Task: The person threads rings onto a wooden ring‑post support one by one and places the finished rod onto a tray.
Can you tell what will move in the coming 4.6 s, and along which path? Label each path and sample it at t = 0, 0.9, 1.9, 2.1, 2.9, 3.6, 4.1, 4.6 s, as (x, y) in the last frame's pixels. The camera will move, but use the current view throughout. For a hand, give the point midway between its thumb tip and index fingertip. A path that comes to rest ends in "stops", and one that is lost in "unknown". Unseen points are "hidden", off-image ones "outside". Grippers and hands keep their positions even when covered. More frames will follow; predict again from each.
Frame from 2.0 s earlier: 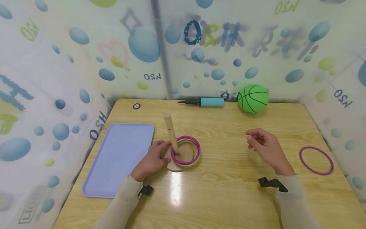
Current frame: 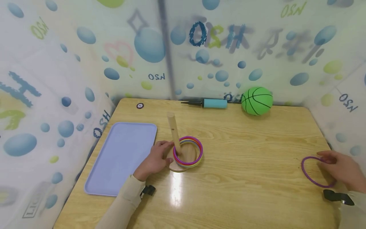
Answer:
purple plastic ring: (319, 172) (292, 162) (270, 145) (262, 144) (220, 124) (180, 118) (182, 132) (186, 143)
right hand: (317, 158) (300, 156) (280, 141) (273, 139) (235, 120) (195, 115) (193, 128) (196, 138)

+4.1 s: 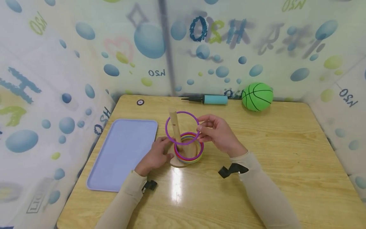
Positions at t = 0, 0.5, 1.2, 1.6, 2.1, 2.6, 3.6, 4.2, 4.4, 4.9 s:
purple plastic ring: (183, 128) (187, 139) (189, 145) stops
left hand: (171, 147) (170, 147) (171, 147) (170, 147) (168, 145) (147, 140) (109, 138) (105, 142) (104, 142) (107, 142)
right hand: (194, 124) (197, 134) (198, 140) (198, 142) (200, 136) (188, 132) (173, 137) stops

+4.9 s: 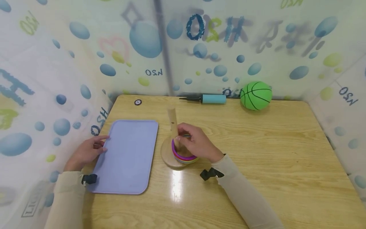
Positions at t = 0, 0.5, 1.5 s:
purple plastic ring: (186, 146) (180, 147) (174, 142)
wooden ring post with stacked colored rings: (178, 147) (173, 146) (166, 142)
lavender plastic tray: (126, 155) (145, 157) (171, 156)
left hand: (105, 143) (122, 144) (146, 142)
right hand: (171, 136) (164, 136) (157, 132)

